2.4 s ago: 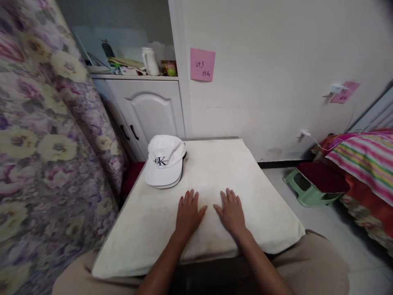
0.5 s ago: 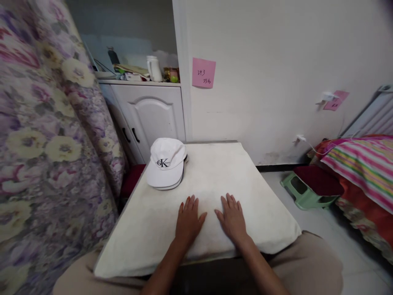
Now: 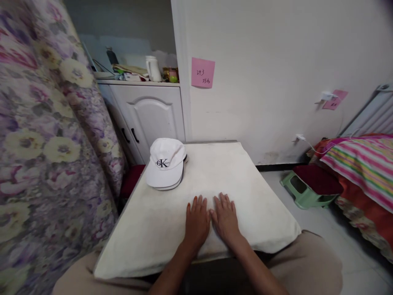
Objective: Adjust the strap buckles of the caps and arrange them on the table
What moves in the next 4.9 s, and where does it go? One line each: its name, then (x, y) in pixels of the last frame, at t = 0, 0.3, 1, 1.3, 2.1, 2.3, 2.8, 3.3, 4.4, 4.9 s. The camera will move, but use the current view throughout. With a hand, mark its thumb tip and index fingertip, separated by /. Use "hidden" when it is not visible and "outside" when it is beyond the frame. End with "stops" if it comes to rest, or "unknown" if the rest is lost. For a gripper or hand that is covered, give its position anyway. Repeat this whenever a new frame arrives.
left hand: (206, 213)/(206, 202) (207, 216)/(205, 202) (192, 224)/(188, 210) (201, 213)/(198, 200) (205, 216)/(201, 202) (204, 218)/(201, 203) (204, 211)/(200, 199) (206, 210)/(202, 197) (205, 214)/(201, 201) unknown
right hand: (213, 211)/(216, 198) (215, 212)/(220, 199) (234, 216)/(240, 203) (220, 212)/(226, 199) (214, 213)/(220, 200) unknown

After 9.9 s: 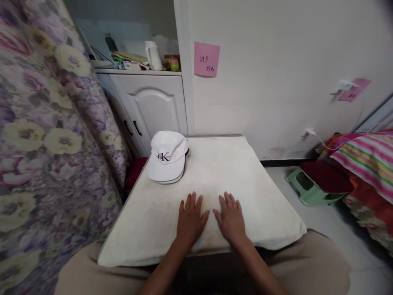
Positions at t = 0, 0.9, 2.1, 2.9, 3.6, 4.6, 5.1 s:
right hand: (216, 210)/(220, 197) (216, 210)/(220, 197) (217, 205)/(218, 197) (245, 157)/(231, 182) (246, 157)/(233, 181) (226, 201)/(223, 199) (226, 201)/(222, 200)

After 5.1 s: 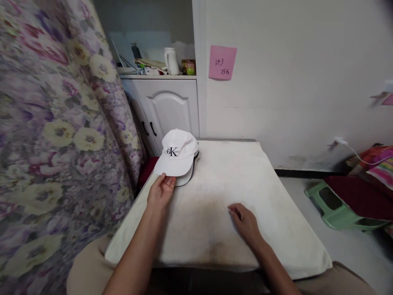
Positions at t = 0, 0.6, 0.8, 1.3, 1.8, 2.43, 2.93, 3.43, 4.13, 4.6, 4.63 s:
white CK baseball cap: (177, 152) (186, 135) (219, 164) (244, 198) (236, 210) (243, 202) (248, 239) (249, 236) (240, 240) stops
left hand: (167, 174)/(164, 172) (181, 166)/(175, 155) (212, 196)/(206, 186) (228, 218)/(225, 206) (210, 196)/(211, 193) (208, 180)/(209, 179) (211, 196)/(207, 201) (213, 200)/(208, 206) (212, 214)/(209, 217) (216, 225)/(218, 221) (216, 224)/(217, 222)
right hand: (233, 212)/(230, 209) (232, 209)/(229, 208) (250, 200)/(241, 194) (262, 202)/(253, 191) (258, 213)/(248, 199) (266, 211)/(260, 193) (262, 232)/(257, 223) unknown

